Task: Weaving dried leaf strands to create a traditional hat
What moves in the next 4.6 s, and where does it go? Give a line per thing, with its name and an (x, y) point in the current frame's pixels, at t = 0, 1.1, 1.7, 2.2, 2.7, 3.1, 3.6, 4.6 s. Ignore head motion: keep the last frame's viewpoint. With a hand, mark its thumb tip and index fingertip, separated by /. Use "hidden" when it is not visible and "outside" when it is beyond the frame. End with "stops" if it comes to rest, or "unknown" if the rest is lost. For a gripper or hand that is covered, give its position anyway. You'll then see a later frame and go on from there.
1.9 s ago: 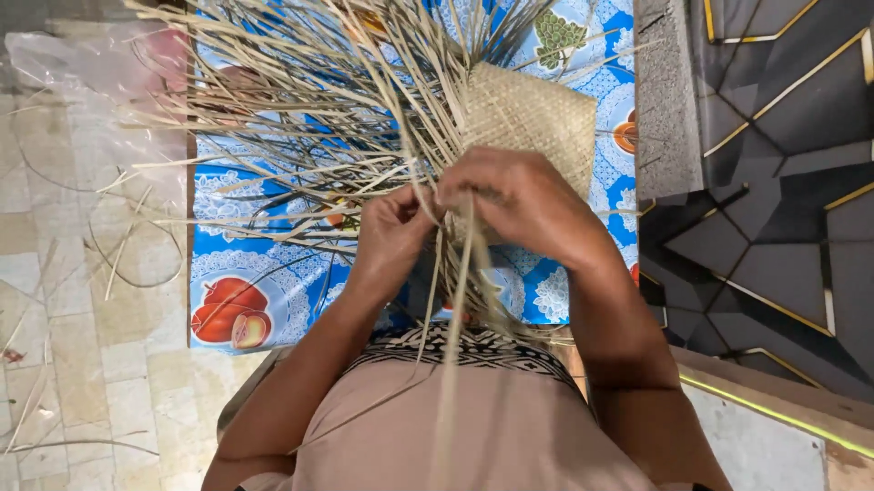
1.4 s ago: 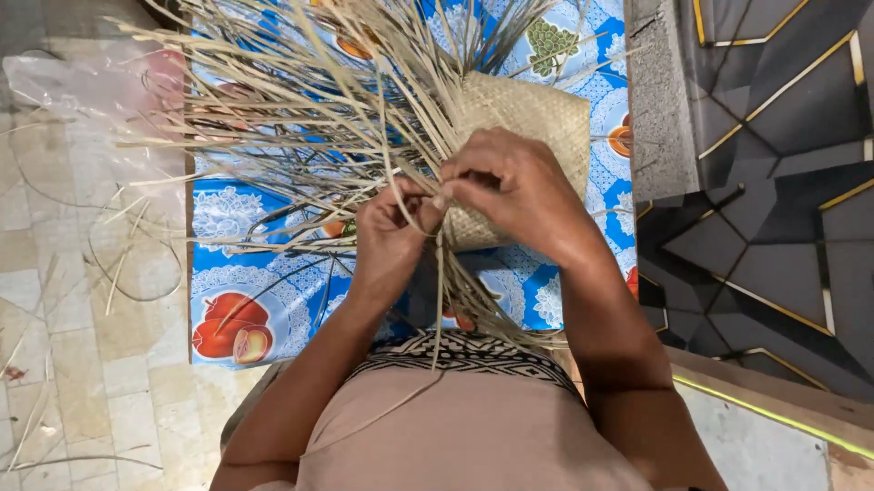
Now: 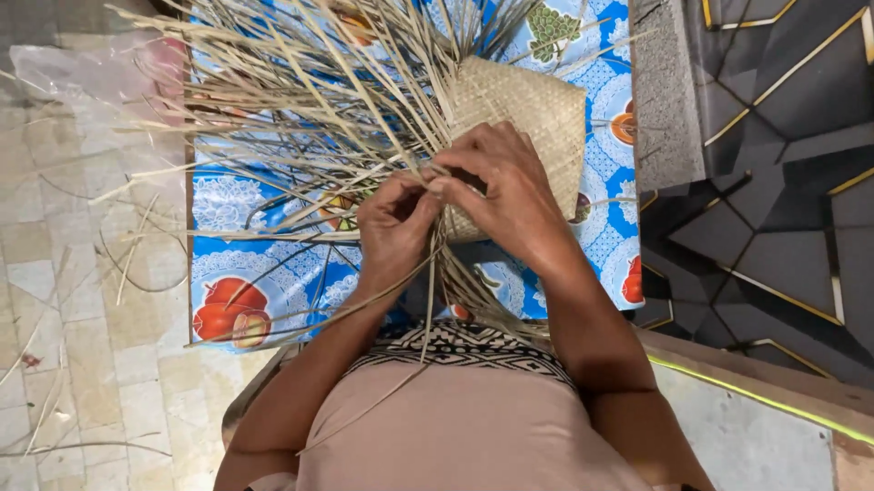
partly woven dried leaf hat: (497, 130) (487, 98) (502, 120) (504, 120) stops
left hand: (443, 188)/(440, 188) (434, 100)/(445, 130) (471, 179)/(458, 176) (467, 167)/(444, 143) (463, 170)/(450, 163) (465, 178)/(461, 177) (426, 302)/(423, 243) (445, 177)/(452, 186)
right hand: (437, 182)/(431, 166) (647, 216)/(644, 212) (477, 170)/(464, 168) (453, 177)/(452, 170) (443, 190)/(446, 186) (433, 121)/(421, 112) (534, 152)/(551, 118) (466, 214)/(469, 172)

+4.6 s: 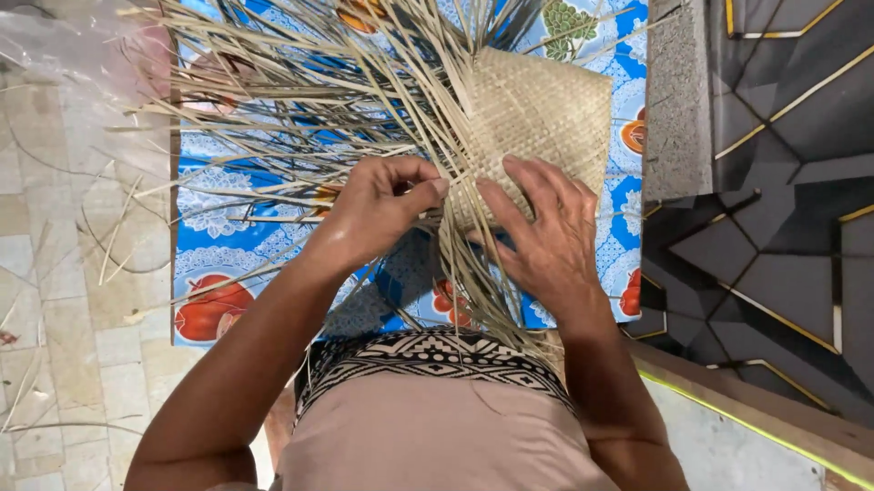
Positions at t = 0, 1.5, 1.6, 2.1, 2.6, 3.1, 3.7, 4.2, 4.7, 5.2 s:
partly woven dried leaf hat: (519, 134) (520, 126) (523, 127) (523, 145) (523, 129) (514, 137) (521, 144) (517, 129) (513, 129) (530, 152)
left hand: (446, 187)/(452, 197) (452, 182)/(461, 175) (452, 181)/(462, 175) (459, 177)/(462, 174) (461, 186)/(461, 175) (458, 179)/(463, 172) (471, 171)/(470, 168) (456, 160)/(452, 158) (453, 157)/(450, 166) (472, 190)/(459, 218)
right hand: (466, 227)/(473, 185) (451, 177)/(448, 179) (453, 203)/(446, 198) (457, 127)/(455, 113) (466, 184)/(460, 165) (471, 210)/(459, 204) (442, 135)/(444, 119) (463, 181)/(458, 170) (471, 208)/(457, 200) (422, 78)/(403, 84)

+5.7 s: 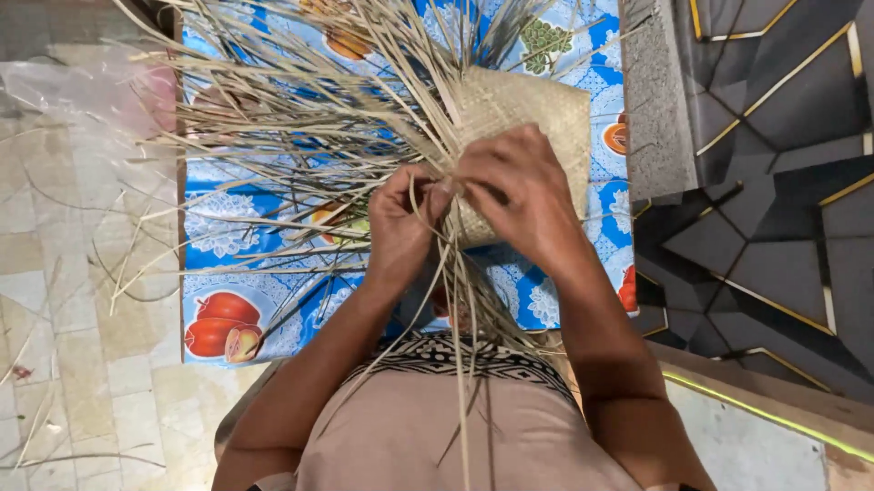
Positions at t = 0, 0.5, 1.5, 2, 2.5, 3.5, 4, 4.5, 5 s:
left hand: (454, 179)/(445, 179) (443, 143)/(430, 140) (464, 175)/(461, 169) (473, 166)/(455, 159) (469, 171)/(444, 154) (445, 179)/(442, 196) (444, 193)/(453, 189) (447, 192)/(450, 178) (450, 183)/(457, 186)
right hand: (460, 182)/(451, 172) (460, 313)/(470, 301) (499, 161)/(484, 156) (469, 162)/(468, 158) (306, 304)/(283, 308) (491, 234)/(490, 173) (448, 178)/(442, 165) (445, 173)/(449, 160) (461, 197)/(446, 196)

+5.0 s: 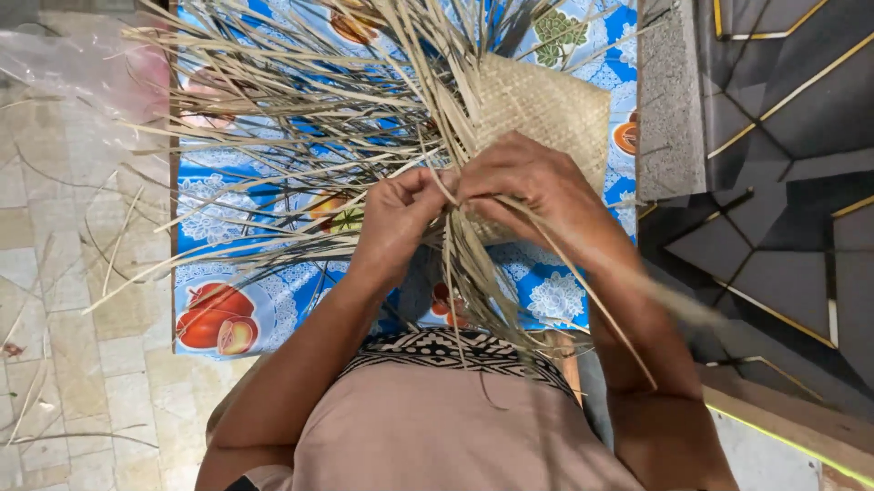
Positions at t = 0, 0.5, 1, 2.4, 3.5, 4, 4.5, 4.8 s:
partly woven dried leaf hat: (519, 131) (512, 146) (512, 143) (516, 146) (507, 137) (515, 133) (502, 141) (514, 152)
left hand: (453, 181)/(461, 184) (454, 177)/(450, 179) (453, 180)/(451, 174) (457, 170)/(453, 168) (454, 164)/(449, 167) (461, 176)/(461, 179) (448, 158)/(443, 171) (465, 191)/(466, 194)
right hand: (465, 197)/(449, 196) (449, 147)/(449, 140) (461, 178)/(451, 172) (461, 153)/(460, 149) (450, 145)/(451, 138) (433, 268)/(433, 171) (611, 211)/(627, 192) (668, 203)/(722, 167)

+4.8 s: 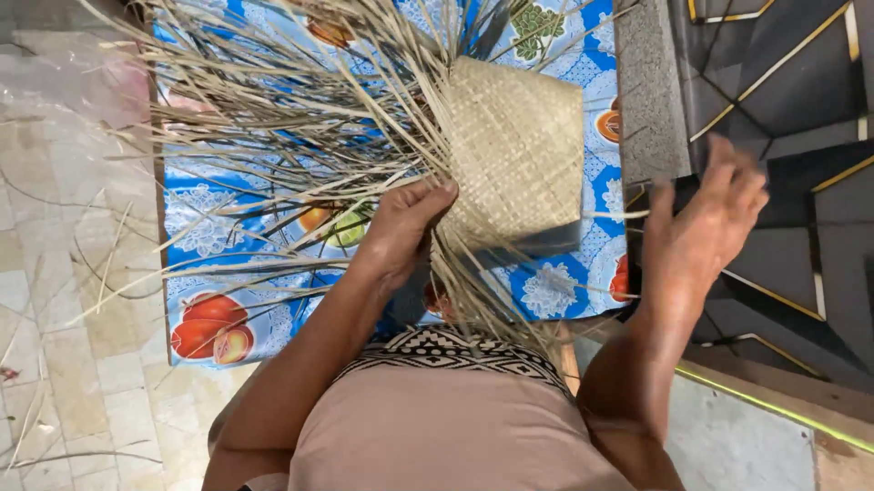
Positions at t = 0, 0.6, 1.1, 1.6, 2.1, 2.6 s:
partly woven dried leaf hat: (497, 147) (490, 130) (488, 149) (490, 144) (493, 136) (486, 143)
left hand: (450, 189)/(452, 192) (454, 175)/(434, 160) (436, 167)/(412, 123) (405, 248)/(410, 232) (434, 176)/(424, 203) (429, 193)/(433, 210)
right hand: (651, 189)/(700, 150) (444, 172)/(443, 163) (255, 367)/(257, 354) (532, 238)/(543, 157) (478, 246)/(463, 170) (473, 242)/(445, 179)

